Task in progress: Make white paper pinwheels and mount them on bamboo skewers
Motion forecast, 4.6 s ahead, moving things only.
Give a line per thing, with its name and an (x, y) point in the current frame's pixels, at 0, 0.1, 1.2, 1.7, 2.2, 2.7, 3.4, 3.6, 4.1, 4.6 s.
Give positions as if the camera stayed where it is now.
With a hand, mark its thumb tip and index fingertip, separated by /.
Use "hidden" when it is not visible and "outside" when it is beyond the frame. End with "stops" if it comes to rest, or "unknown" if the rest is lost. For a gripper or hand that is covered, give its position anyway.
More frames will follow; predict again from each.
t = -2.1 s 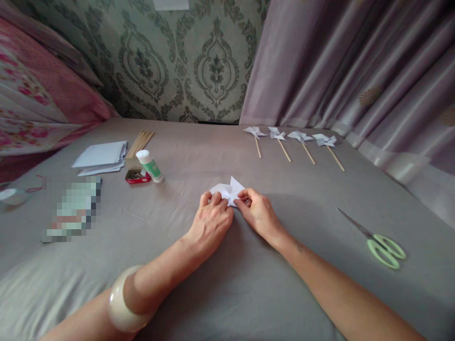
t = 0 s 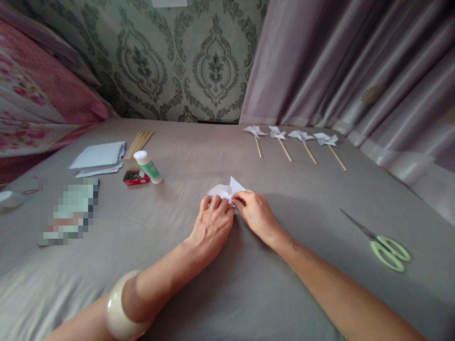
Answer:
left hand: (227, 215)/(229, 215) (227, 215)/(229, 215) (229, 216)/(229, 218) (223, 205)/(228, 206) (214, 196)/(221, 196) (213, 195)/(219, 193) (221, 198)/(220, 196) (225, 205)/(221, 200) (214, 197)/(217, 196) (212, 192)/(217, 191)
right hand: (234, 201)/(230, 202) (234, 201)/(229, 202) (236, 203)/(230, 202) (236, 201)/(231, 206) (234, 203)/(228, 205) (236, 202)/(229, 202) (252, 191)/(249, 190) (257, 191)/(252, 189) (257, 200)/(248, 188) (250, 202)/(240, 202)

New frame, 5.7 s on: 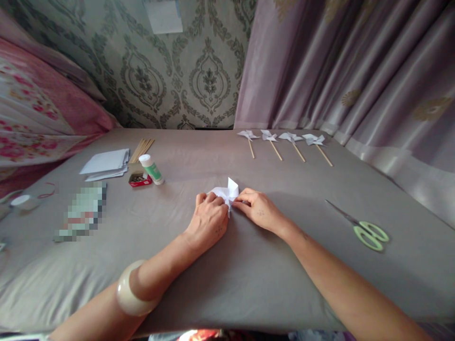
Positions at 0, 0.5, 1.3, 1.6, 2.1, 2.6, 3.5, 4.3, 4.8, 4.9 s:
left hand: (227, 211)/(225, 218) (227, 212)/(225, 219) (227, 212)/(227, 215) (226, 212)/(229, 212) (226, 212)/(229, 212) (226, 213)/(229, 212) (225, 214)/(229, 213) (223, 213)/(229, 213) (211, 198)/(220, 202) (203, 191)/(213, 194)
right hand: (234, 203)/(233, 207) (236, 198)/(233, 201) (235, 200)/(233, 200) (235, 199)/(233, 200) (234, 199)/(233, 200) (234, 200)/(232, 201) (234, 204)/(230, 206) (236, 200)/(228, 198) (233, 202)/(227, 205) (232, 201)/(228, 205)

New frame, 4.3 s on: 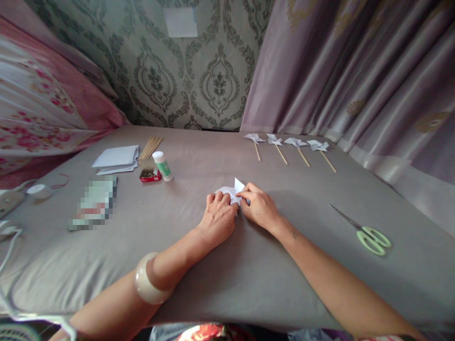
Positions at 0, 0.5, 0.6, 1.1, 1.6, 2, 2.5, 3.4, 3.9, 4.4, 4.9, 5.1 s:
left hand: (231, 212)/(236, 212) (220, 196)/(228, 201) (213, 189)/(222, 192) (204, 187)/(214, 186) (204, 187)/(212, 184) (208, 184)/(214, 182) (189, 175)/(188, 177) (142, 168)/(139, 166) (138, 176)/(147, 171) (150, 175)/(153, 177) stops
right hand: (243, 200)/(235, 197) (241, 201)/(234, 204) (239, 200)/(235, 204) (238, 201)/(236, 207) (249, 194)/(239, 191) (253, 184)/(256, 197) (254, 185)/(256, 198) (251, 185)/(253, 199) stops

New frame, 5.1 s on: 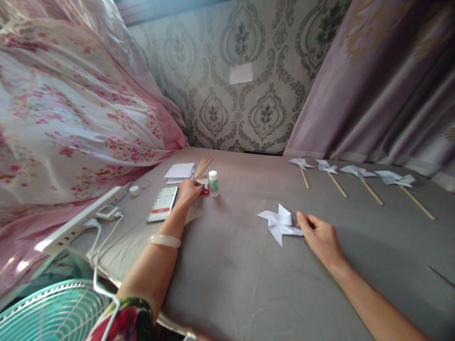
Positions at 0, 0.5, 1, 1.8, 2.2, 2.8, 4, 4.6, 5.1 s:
white paper pinwheel: (280, 224) (280, 224) (280, 224) (280, 224) (281, 222) (283, 215) (298, 206) (301, 206) (302, 206)
small metal thumbtack: hidden hidden (284, 211) (304, 210) (310, 211) (302, 213) stops
left hand: (202, 186)/(202, 188) (203, 171)/(205, 173) (282, 210)/(280, 211) (277, 209)/(275, 213) (267, 211)/(271, 208) (277, 204)/(273, 204) (300, 209)/(295, 206) (307, 211)/(302, 211) (310, 213)/(306, 213)
right hand: (298, 214)/(299, 229) (303, 211)/(302, 225) (303, 222)/(293, 213) (307, 212)/(303, 214) (312, 208)/(310, 208) (306, 212)/(304, 212) (310, 218)/(304, 219) (311, 216)/(306, 215) (310, 216)/(306, 215)

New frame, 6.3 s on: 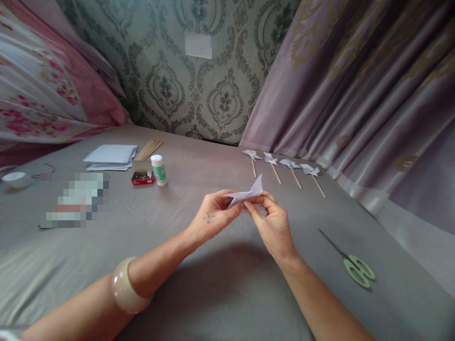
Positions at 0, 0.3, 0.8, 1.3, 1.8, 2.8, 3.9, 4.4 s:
white paper pinwheel: (245, 195) (245, 195) (246, 197) (241, 202) (239, 205) (237, 205) (240, 202) (241, 202)
left hand: (251, 206)/(249, 201) (249, 205)/(248, 201) (249, 205)/(247, 202) (245, 207)/(243, 203) (243, 209)/(244, 207) (241, 207)/(241, 206) (241, 206)/(240, 203) (238, 204)/(239, 201)
right hand: (247, 201)/(246, 203) (245, 202)/(248, 203) (245, 202)/(250, 194) (241, 204)/(243, 205) (239, 206)/(241, 207) (237, 204)/(239, 208) (241, 202)/(240, 201) (245, 203)/(245, 204)

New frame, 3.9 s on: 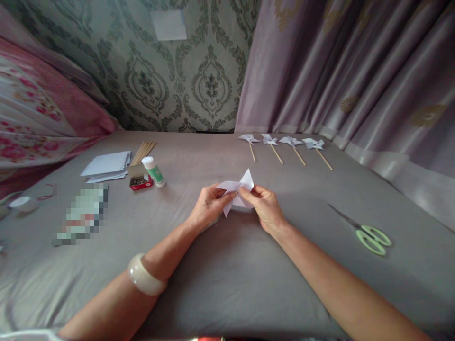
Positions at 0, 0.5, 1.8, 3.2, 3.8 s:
left hand: (239, 195)/(239, 192) (236, 194)/(236, 190) (232, 201)/(240, 198) (239, 192)/(236, 198) (233, 187)/(230, 200)
right hand: (238, 190)/(239, 190) (242, 192)/(242, 192) (249, 195)/(244, 196) (240, 193)/(239, 190) (237, 198)/(239, 193)

